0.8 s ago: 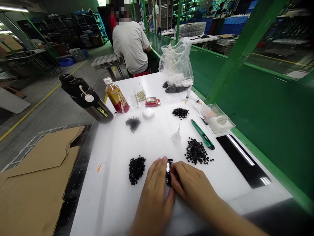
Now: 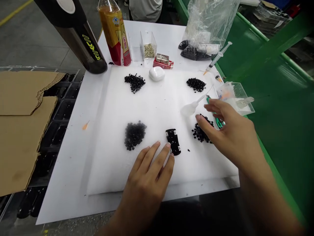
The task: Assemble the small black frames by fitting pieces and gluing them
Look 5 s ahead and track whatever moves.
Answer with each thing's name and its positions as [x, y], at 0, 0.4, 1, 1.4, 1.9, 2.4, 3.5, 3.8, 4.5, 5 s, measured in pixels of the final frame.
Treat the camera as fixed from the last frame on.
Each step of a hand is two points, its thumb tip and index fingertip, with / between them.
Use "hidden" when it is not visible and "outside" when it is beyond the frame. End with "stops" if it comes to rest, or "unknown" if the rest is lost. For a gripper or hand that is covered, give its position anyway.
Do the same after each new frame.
white glue bottle with long nozzle: [190, 109] [191, 108] [237, 176] [225, 175] [222, 174] [236, 136] [193, 107] stops
left hand: [161, 167]/[175, 157] [166, 166]/[175, 158] [159, 159]/[171, 146] [161, 159]/[169, 141] [161, 160]/[170, 143] [160, 159]/[171, 144] [157, 164]/[166, 150] [160, 167]/[169, 156] [176, 175]/[184, 177] [174, 175]/[182, 188]
right hand: [198, 119]/[208, 101] [188, 112]/[193, 98] [232, 162]/[243, 184] [221, 160]/[232, 193] [218, 160]/[228, 190] [243, 130]/[227, 130] [200, 159]/[187, 151] [193, 164]/[187, 159] [193, 192]/[177, 180] [194, 196]/[176, 188]

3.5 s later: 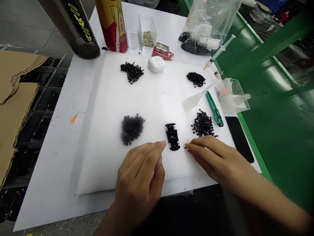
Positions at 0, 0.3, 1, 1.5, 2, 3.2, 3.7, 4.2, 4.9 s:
thin metal needle tool: [257, 94] [257, 94] [257, 94] [257, 94] [257, 94] [257, 94] [257, 94] [249, 105] [227, 134]
tiny black plastic piece: [185, 147] hidden hidden hidden [175, 152] hidden [180, 143] hidden hidden
left hand: [157, 159]/[167, 145] [161, 162]/[170, 151] [178, 170]/[185, 172] [175, 171]/[183, 184] [156, 150]/[163, 130] [164, 156]/[177, 150] stops
right hand: [199, 154]/[187, 146] [192, 159]/[187, 154] [195, 187]/[179, 176] [197, 191]/[178, 184] [180, 161]/[176, 153] [191, 149]/[187, 141] [184, 146]/[181, 143] unknown

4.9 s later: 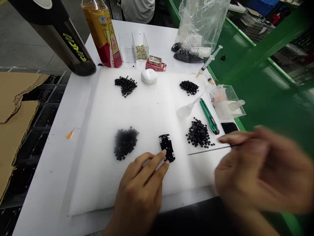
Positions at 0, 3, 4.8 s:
left hand: [156, 170]/[170, 161] [147, 169]/[158, 155] [161, 169]/[164, 137]
right hand: [245, 140]/[255, 118] [218, 131]/[212, 132] [218, 134]/[213, 132]

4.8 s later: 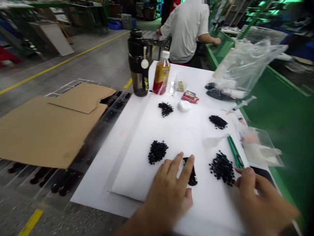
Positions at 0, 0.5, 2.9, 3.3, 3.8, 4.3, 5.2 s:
small black plastic frame: [190, 171] [194, 170] [196, 116] stops
left hand: [182, 186]/[193, 157] [187, 180]/[200, 156] unknown
right hand: [247, 174]/[242, 171] [247, 170]/[238, 169] [218, 161]/[212, 156] [216, 164]/[215, 168] [211, 193]/[207, 186] [211, 190]/[209, 193] [209, 195]/[196, 184]

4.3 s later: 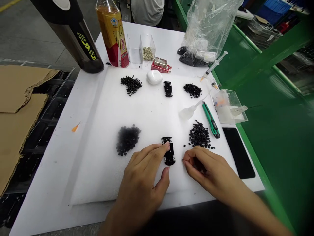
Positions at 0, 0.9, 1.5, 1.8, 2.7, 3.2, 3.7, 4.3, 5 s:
tiny black plastic piece: hidden hidden hidden hidden [182, 161] [183, 159] [168, 164] hidden hidden
left hand: [164, 164]/[172, 145] [161, 165]/[171, 146] [160, 167]/[171, 149] [159, 191]/[165, 197] [157, 186]/[163, 191] [159, 168]/[165, 158] [153, 165]/[168, 145] [153, 165]/[167, 147] [156, 158]/[180, 148]
right hand: [187, 162]/[186, 165] [186, 168]/[173, 162] [191, 167]/[178, 158] [135, 153]/[130, 155] [189, 166]/[184, 163] [191, 162]/[186, 161] [176, 170]/[169, 166] [176, 171]/[166, 164] [207, 143]/[205, 130]

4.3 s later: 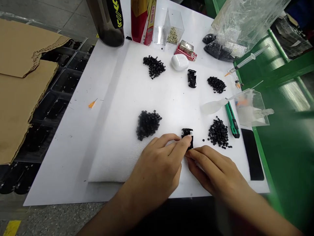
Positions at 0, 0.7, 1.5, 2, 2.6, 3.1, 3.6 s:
small black plastic frame: [187, 142] [189, 144] [186, 153] [189, 150] [189, 150] [190, 150] [185, 151]
white glue bottle with long nozzle: [212, 107] [212, 107] [262, 166] [246, 163] [244, 162] [245, 163] [251, 167]
left hand: [175, 154]/[192, 138] [177, 147]/[205, 140] [186, 164]/[195, 159] [178, 158]/[194, 151] [180, 159]/[194, 151] [180, 158]/[193, 150] [177, 161]/[189, 157]
right hand: [193, 163]/[186, 154] [240, 139]/[240, 125] [282, 152]/[273, 170] [257, 147]/[250, 168] [251, 147]/[240, 160] [251, 147]/[241, 160] [249, 155]/[260, 178]

